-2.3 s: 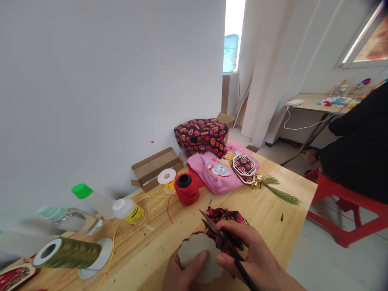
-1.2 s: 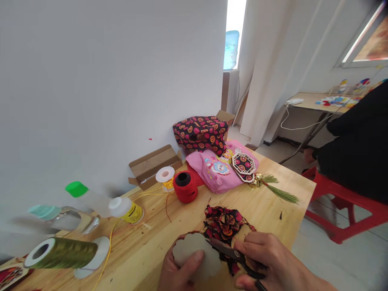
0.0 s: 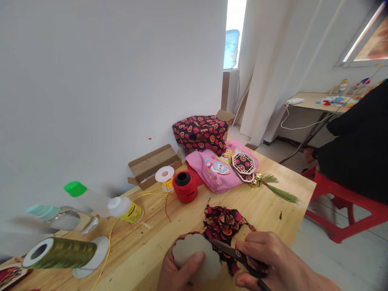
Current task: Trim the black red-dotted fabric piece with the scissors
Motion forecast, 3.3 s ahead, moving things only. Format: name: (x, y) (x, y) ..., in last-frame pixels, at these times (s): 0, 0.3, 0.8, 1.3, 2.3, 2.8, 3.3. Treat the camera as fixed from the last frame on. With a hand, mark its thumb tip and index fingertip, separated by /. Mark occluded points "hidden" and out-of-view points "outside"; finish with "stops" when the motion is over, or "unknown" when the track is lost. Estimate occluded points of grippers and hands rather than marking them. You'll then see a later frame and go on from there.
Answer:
black-handled scissors: (238, 255) (238, 251) (249, 257) (245, 258) (251, 240) (226, 226) (226, 219)
black red-dotted fabric piece with scalloped card backing: (196, 258) (197, 256) (195, 253) (198, 260) (198, 258) (204, 265) (199, 261)
left hand: (201, 250)/(192, 241) (204, 248)/(195, 239) (200, 246)/(191, 234) (203, 253)/(194, 243) (203, 251)/(193, 241) (212, 260)/(199, 246) (204, 254)/(192, 241)
right hand: (233, 281)/(245, 274) (234, 276)/(243, 266) outside/(241, 255) (246, 286)/(243, 269) (243, 262)/(248, 254) (219, 254)/(216, 242) (221, 237)/(220, 224)

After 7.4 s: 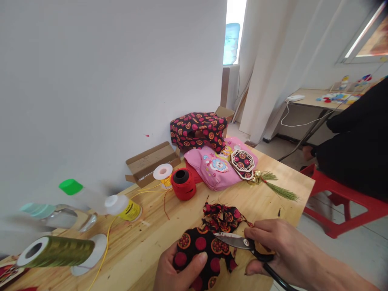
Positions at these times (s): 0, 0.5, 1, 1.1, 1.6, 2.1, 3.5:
black-handled scissors: (246, 242) (247, 242) (247, 242) (247, 241) (257, 236) (249, 246) (230, 220)
black red-dotted fabric piece with scalloped card backing: hidden (198, 255) (198, 255) (198, 254) (197, 252) (196, 257) (180, 253)
right hand: (245, 275)/(250, 250) (244, 272)/(249, 245) (245, 268)/(249, 246) (244, 263)/(248, 244) (247, 251)/(249, 249) (250, 271)/(239, 246) (224, 241)/(211, 227)

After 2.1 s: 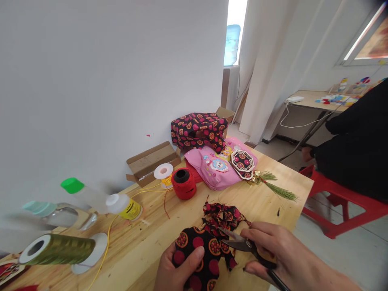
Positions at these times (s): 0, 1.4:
black-handled scissors: (249, 245) (230, 219)
black red-dotted fabric piece with scalloped card backing: (196, 255) (181, 252)
left hand: (205, 243)/(201, 235) (178, 237)/(177, 233)
right hand: (250, 270)/(239, 245) (225, 239)/(211, 226)

